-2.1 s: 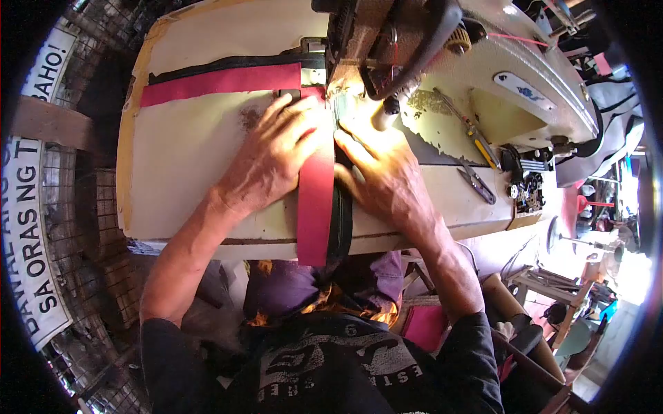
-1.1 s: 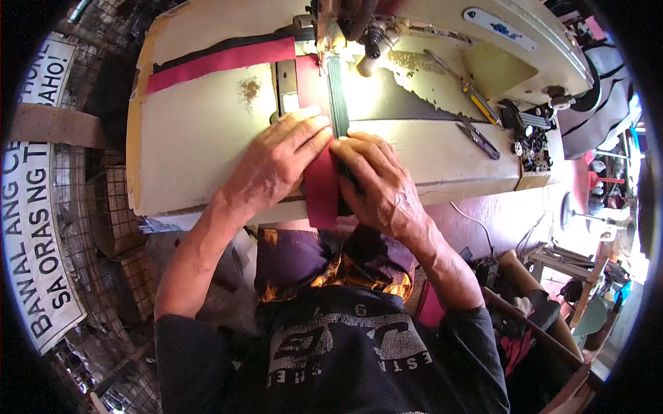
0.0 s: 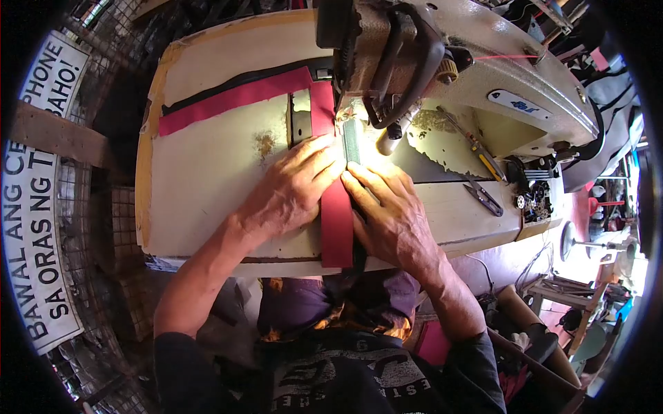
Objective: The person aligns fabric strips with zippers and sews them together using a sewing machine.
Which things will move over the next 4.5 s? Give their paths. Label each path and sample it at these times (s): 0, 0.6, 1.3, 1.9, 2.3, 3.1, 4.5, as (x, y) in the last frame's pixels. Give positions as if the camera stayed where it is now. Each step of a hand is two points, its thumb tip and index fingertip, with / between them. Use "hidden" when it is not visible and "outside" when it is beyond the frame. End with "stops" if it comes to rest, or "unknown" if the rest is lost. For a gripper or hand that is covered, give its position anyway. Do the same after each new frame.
pink fabric strip with black zipper: (338, 174) (337, 228) (337, 228) (337, 228) (337, 228) (339, 184) (337, 177)
pink fabric strip with black zipper: (236, 94) (225, 102) (215, 161) (209, 162) (183, 158) stops
metal thread snips: (484, 197) (476, 193) (311, 88) (310, 86) (477, 193) (482, 186) (482, 186)
left hand: (317, 183)/(340, 160) (311, 73)/(294, 63) (277, 72)/(269, 71) (267, 67)/(256, 66) (308, 166)/(302, 131) (331, 259)/(339, 251) (341, 224)/(348, 199)
right hand: (355, 213)/(349, 177) (484, 208)/(483, 193) (305, 109)/(313, 109) (299, 100)/(307, 110) (466, 212)/(471, 184) (365, 276)/(354, 252) (361, 287)/(355, 252)

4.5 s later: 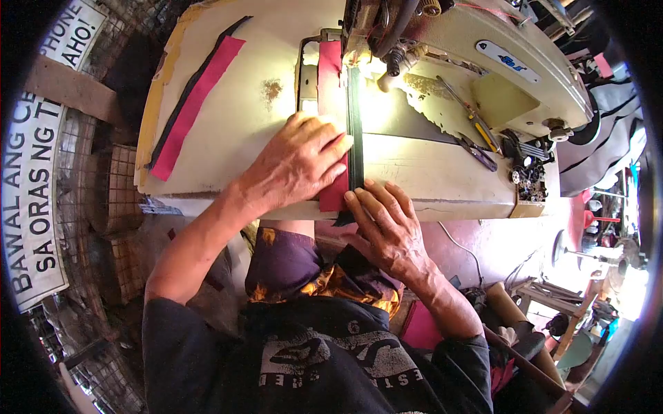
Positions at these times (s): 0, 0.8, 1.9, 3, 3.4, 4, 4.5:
pink fabric strip with black zipper: (339, 122) (337, 84) (336, 66) (334, 63) (333, 55) (333, 36) (334, 36)
left hand: (339, 166)/(347, 141) (338, 138)/(345, 108) (329, 138)/(342, 120) (326, 136)/(342, 128) (322, 129)/(336, 122) (320, 101)/(334, 95) (320, 99)/(335, 94)
right hand: (354, 236)/(350, 193) (339, 196)/(350, 148) (356, 175)/(352, 147) (353, 180)/(342, 146) (348, 176)/(344, 137) (342, 153)/(345, 110) (341, 152)/(341, 110)

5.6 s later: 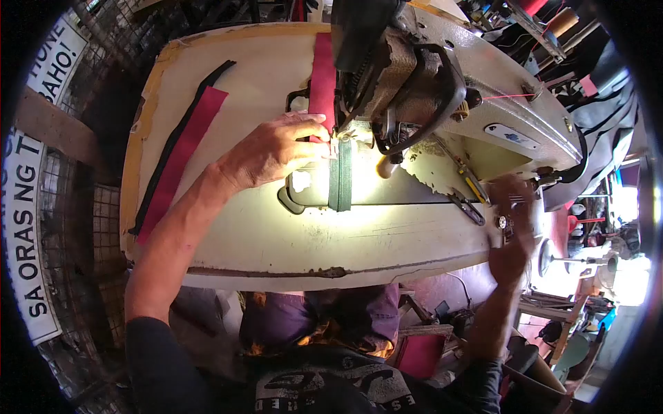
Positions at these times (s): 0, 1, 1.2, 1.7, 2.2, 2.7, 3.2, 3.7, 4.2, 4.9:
pink fabric strip with black zipper: (324, 87) (329, 82) (330, 81) (329, 81) (333, 97) (313, 100) (245, 152) (243, 152) (242, 134) (249, 129)
pink fabric strip with black zipper: (174, 159) (174, 159) (174, 159) (174, 159) (174, 159) (174, 159) (174, 159) (174, 159) (174, 159) (141, 221)
left hand: (314, 160)/(328, 153) (320, 147)/(327, 132) (318, 148)/(325, 133) (317, 147)/(328, 140) (337, 45)/(346, 35) (311, 34)/(310, 25) (168, 148)/(155, 129) (313, 186)/(330, 167) (320, 172)/(328, 152) (146, 248)/(134, 234)
right hand: (476, 220)/(491, 183) (570, 102)/(561, 105) (577, 130)/(573, 122) (579, 171)/(583, 165) (549, 182)/(550, 175) (548, 180)/(548, 172) (428, 220)/(432, 204) (428, 222)/(433, 207) stops

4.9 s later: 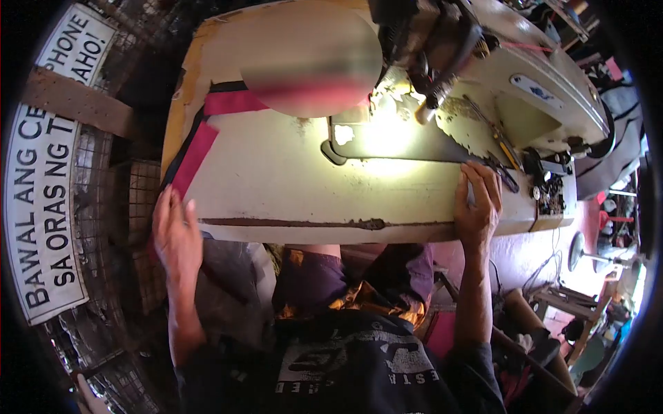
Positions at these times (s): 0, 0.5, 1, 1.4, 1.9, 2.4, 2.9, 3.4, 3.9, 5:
pink fabric strip with black zipper: (181, 181) (301, 157) (290, 148) (293, 144) (285, 151) (322, 154) (326, 156) (333, 152) (332, 154) (268, 140)
pink fabric strip: hidden hidden hidden (205, 258) (123, 209) (288, 96) (286, 97) (287, 95) (285, 94) (293, 90)
left hand: (186, 204)/(174, 191) (307, 188)/(296, 158) (296, 284)/(298, 269) (206, 257)/(202, 259) (121, 216)/(119, 212) (341, 138)/(351, 126) (331, 142)/(361, 129) (333, 140)/(357, 125) (333, 141)/(356, 125) (352, 141)/(370, 121)
right hand: (465, 178)/(466, 167) (405, 190)/(410, 167) (362, 189)/(363, 145) (364, 189)/(373, 145) (357, 196)/(371, 148) (378, 196)/(377, 153) (382, 185)/(382, 150) (381, 187)/(383, 148) (370, 181)/(382, 129) (370, 170)/(383, 123)

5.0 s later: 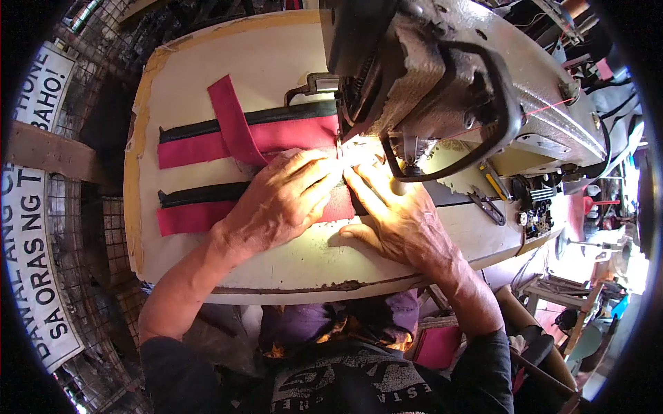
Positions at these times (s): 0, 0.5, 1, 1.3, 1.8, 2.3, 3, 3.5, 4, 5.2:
pink fabric strip with black zipper: (223, 209) (223, 206) (222, 204) (220, 202) (220, 201) (216, 200) (211, 187) (210, 182) (209, 182) (359, 237)
pink fabric strip: (243, 145) (245, 146) (246, 147) (245, 147) (245, 146) (244, 144) (246, 137) (246, 132) (245, 131) (293, 276)
left hand: (317, 199)/(337, 175) (320, 193)/(330, 171) (320, 198)/(330, 177) (321, 198)/(332, 178) (316, 201)/(328, 180) (313, 202)/(327, 184) (309, 192)/(322, 177) (308, 187)/(318, 175) (310, 182)/(320, 170) (340, 203)/(337, 192)
right hand: (340, 232)/(352, 175) (349, 223)/(355, 168) (354, 223)/(356, 196) (352, 223)/(355, 195) (351, 224)/(354, 195) (352, 223)/(354, 196) (535, 213)/(542, 182) (591, 91)/(588, 98) (592, 96)/(587, 93) (606, 149)/(616, 131)

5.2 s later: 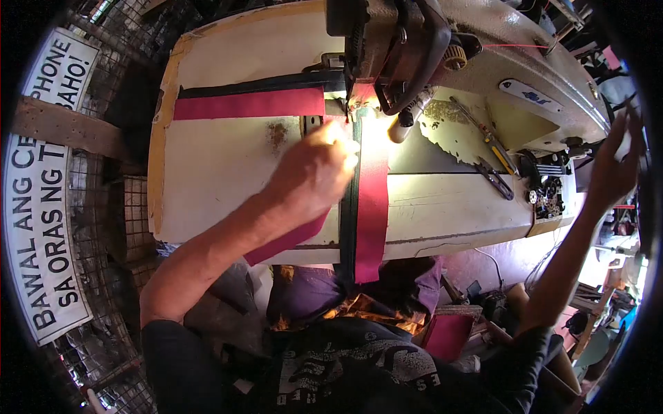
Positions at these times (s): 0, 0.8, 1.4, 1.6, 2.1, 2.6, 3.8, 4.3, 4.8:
pink fabric strip with black zipper: (367, 195) (375, 207) (375, 208) (377, 192) (385, 198) (384, 199) (383, 194) (379, 185) (379, 183)
pink fabric strip: (302, 230) (321, 214) (316, 203) (332, 200) (354, 206) (348, 206) (350, 205) (346, 199) (346, 196)
left hand: (349, 162)/(347, 153) (340, 163)/(351, 135) (336, 155)/(346, 129) (346, 227)/(335, 181) (356, 271)/(357, 259) (359, 276)/(352, 267) (344, 170)/(348, 143) (341, 165)/(348, 139) (344, 183)/(350, 150)
right hand: (606, 118)/(615, 100) (369, 179)/(365, 145) (365, 183)/(365, 142) (361, 261)/(359, 222) (364, 258)/(368, 231) (365, 258)/(371, 226) (377, 260)/(365, 230) (368, 254)/(359, 220) (369, 249)/(359, 213)

